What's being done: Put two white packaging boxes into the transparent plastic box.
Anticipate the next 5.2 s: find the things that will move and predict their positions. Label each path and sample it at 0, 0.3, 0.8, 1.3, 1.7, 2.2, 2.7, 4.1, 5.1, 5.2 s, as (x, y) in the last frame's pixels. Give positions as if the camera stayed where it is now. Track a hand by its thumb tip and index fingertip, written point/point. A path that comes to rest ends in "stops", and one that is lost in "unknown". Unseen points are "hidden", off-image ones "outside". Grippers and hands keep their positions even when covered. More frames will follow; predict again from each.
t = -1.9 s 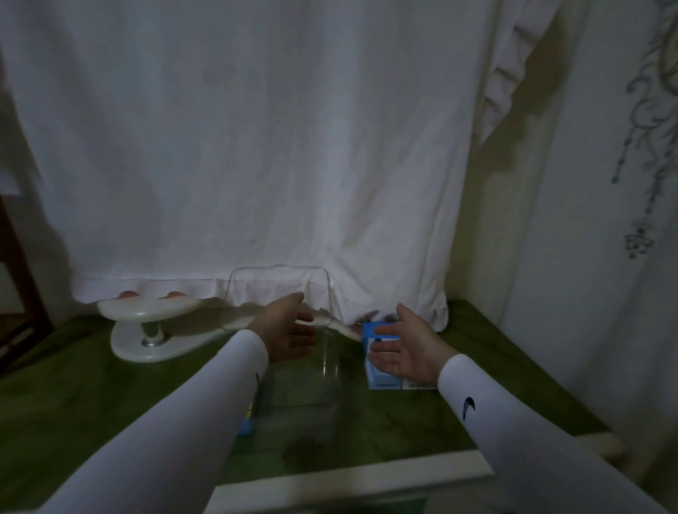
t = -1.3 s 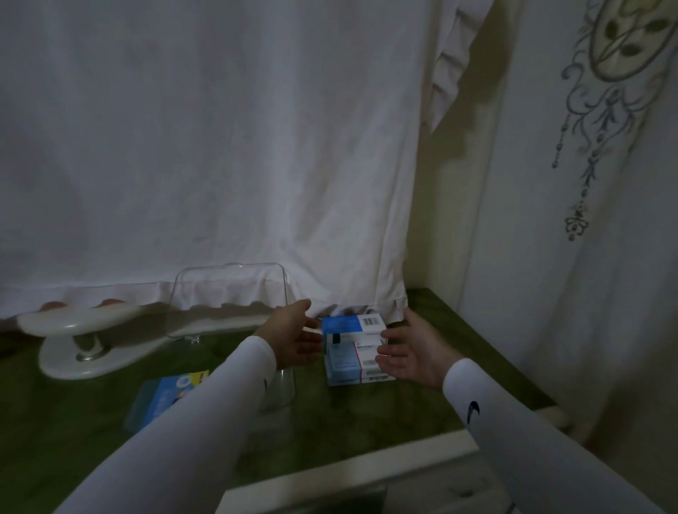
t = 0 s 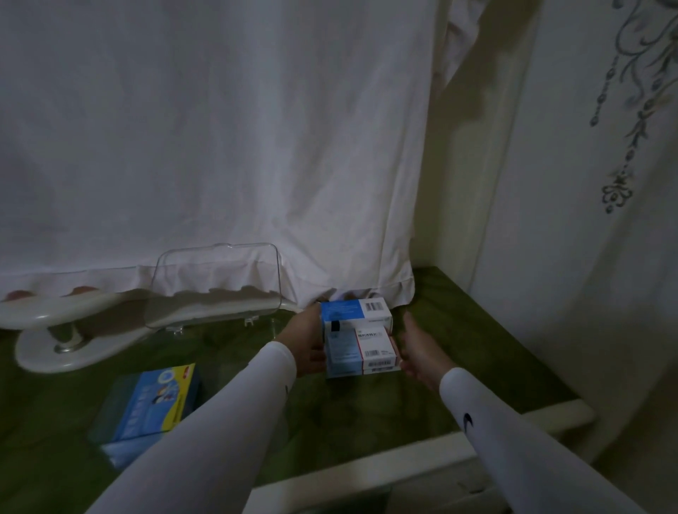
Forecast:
white and light-blue medicine box: (360, 346) (360, 346) (361, 348) (363, 344) (363, 343) (361, 343) (358, 339) (353, 329) (321, 326) (313, 326)
left hand: (330, 304)/(329, 326) (339, 306)/(338, 332) (338, 313)/(339, 334) (342, 303)/(339, 333) (329, 303)/(340, 335) (316, 309)/(325, 337) (314, 309)/(324, 332) (328, 335)/(327, 340) (290, 330)/(296, 338) (282, 332)/(287, 340)
right hand: (404, 314)/(391, 336) (405, 313)/(386, 342) (402, 315)/(381, 344) (411, 313)/(390, 337) (408, 308)/(384, 335) (406, 310)/(392, 341) (372, 342)/(380, 338) (371, 322)/(375, 317) (334, 317)/(342, 311) (326, 317)/(334, 311)

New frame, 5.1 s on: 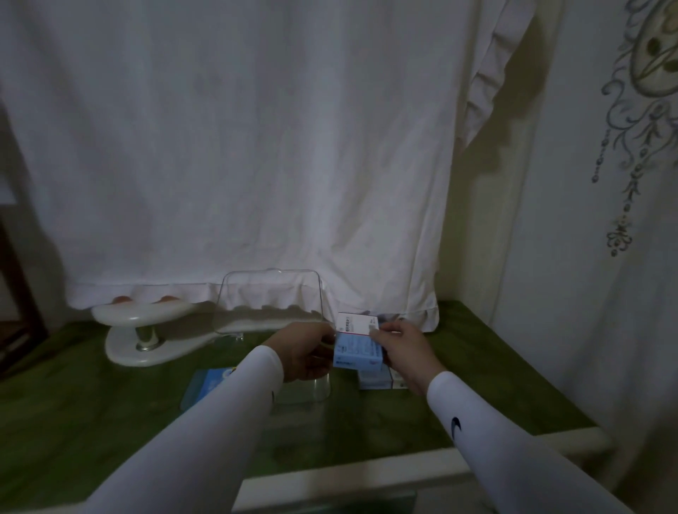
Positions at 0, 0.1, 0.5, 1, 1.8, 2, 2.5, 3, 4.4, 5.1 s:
white and light-blue medicine box: (357, 340) (349, 340) (311, 341) (268, 348) (231, 356) (229, 361) (228, 370) (226, 379) (208, 382) (196, 382)
left hand: (336, 338)/(339, 346) (329, 338)/(332, 346) (294, 338)/(299, 346) (255, 345)/(260, 353) (218, 355)/(224, 364) (218, 355)/(223, 363) (207, 335)/(211, 358) (212, 332)/(217, 356) (162, 340)/(173, 363) (175, 348)/(187, 374)
right hand: (371, 329)/(378, 325) (364, 329)/(371, 325) (330, 330)/(337, 325) (295, 335)/(302, 328) (261, 346)/(267, 339) (259, 352)/(265, 344) (254, 365)/(262, 351) (251, 373)/(258, 360) (238, 380)/(241, 370) (230, 379)/(231, 376)

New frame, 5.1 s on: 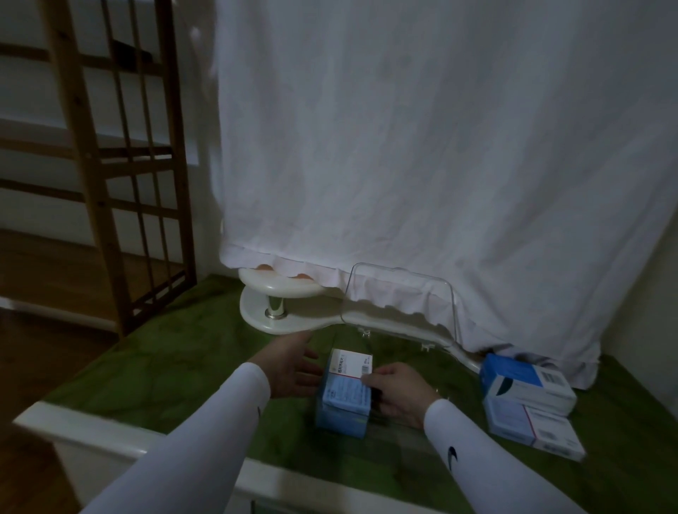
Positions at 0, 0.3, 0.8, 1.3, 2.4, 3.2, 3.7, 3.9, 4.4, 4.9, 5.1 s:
white and pale-blue medicine box: (534, 427) (534, 427) (534, 427) (534, 427) (534, 427) (534, 427) (534, 427) (534, 427) (534, 427) (547, 429) (544, 429)
left hand: (318, 332)/(319, 359) (318, 332)/(320, 359) (320, 332)/(320, 356) (322, 309)/(325, 331) (445, 327)/(440, 350) (480, 341)/(474, 365) (487, 343)/(480, 366) (489, 343)/(481, 365) (509, 348)/(483, 364) (539, 367)/(531, 386) (528, 373)/(523, 385)
right hand: (362, 379)/(363, 376) (360, 380)/(362, 378) (363, 376)/(363, 377) (392, 355)/(390, 364) (530, 371)/(530, 378) (570, 387)/(568, 389) (571, 388)/(568, 389) (572, 388)/(570, 391) (575, 393)/(571, 396) (576, 404)/(570, 413) (574, 409)/(566, 419)

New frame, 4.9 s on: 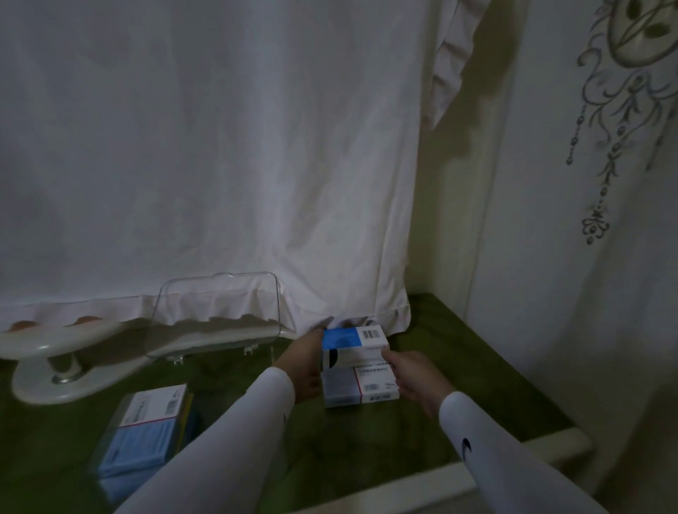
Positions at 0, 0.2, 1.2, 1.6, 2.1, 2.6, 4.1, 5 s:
white and pale-blue medicine box: (359, 385) (360, 384) (362, 386) (365, 383) (364, 379) (357, 381) (247, 368) (210, 385)
left hand: (337, 334)/(338, 352) (334, 341)/(337, 353) (339, 350)/(336, 360) (334, 349)/(337, 359) (333, 339)/(341, 361) (312, 340)/(315, 358) (224, 384)/(237, 361) (194, 362)/(207, 377)
right hand: (379, 352)/(381, 361) (381, 356)/(381, 366) (384, 368)/(384, 378) (386, 364)/(385, 376) (389, 357)/(385, 370) (387, 358)/(384, 367) (274, 345)/(278, 338) (237, 369)/(232, 358)

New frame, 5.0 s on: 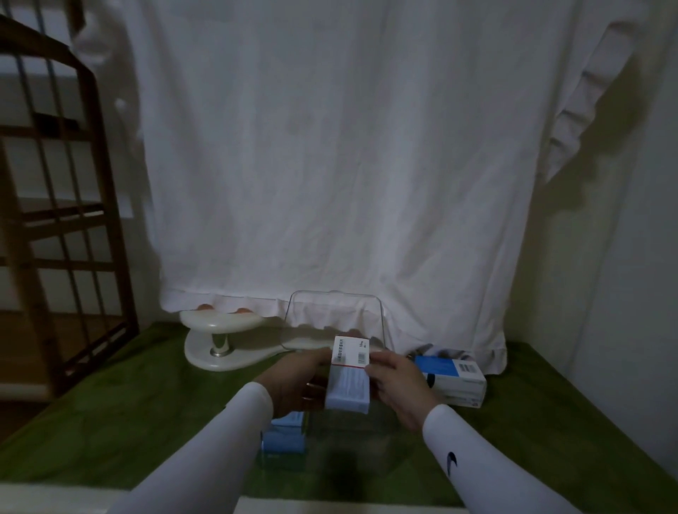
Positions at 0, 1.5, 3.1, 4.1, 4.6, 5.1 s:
white and pale-blue medicine box: (349, 373) (342, 400) (343, 418) (332, 419) stops
left hand: (340, 352)/(342, 368) (319, 347)/(339, 392) (334, 349)/(347, 379) (241, 352)/(259, 389) (245, 358)/(269, 396) (245, 358)/(269, 394)
right hand: (363, 367)/(360, 358) (374, 345)/(340, 383) (369, 358)/(341, 397) (341, 381)/(338, 392) (340, 379)/(333, 394) (338, 376)/(332, 395)

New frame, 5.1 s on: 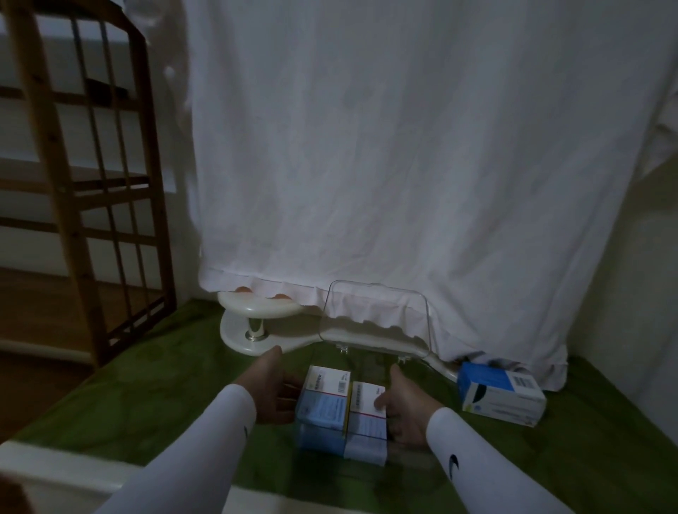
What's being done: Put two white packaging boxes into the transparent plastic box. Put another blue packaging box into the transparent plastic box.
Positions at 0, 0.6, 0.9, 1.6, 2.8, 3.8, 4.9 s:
white and pale-blue medicine box: (367, 422) (367, 407) stops
larger bright-blue and white box: (501, 393) (501, 393) (501, 393) (501, 393) (501, 393) (513, 388) (536, 392)
left hand: (286, 349)/(308, 389) (294, 324)/(305, 353) (304, 310)/(318, 338) (379, 313)/(389, 341) (474, 333)/(454, 353) (491, 357)/(487, 376) (483, 343)/(487, 374)
right hand: (381, 377)/(374, 396) (410, 350)/(389, 382) (433, 333)/(405, 360) (503, 345)/(464, 368) (591, 380)/(558, 399) (564, 376)/(527, 390) (594, 369)/(548, 385)

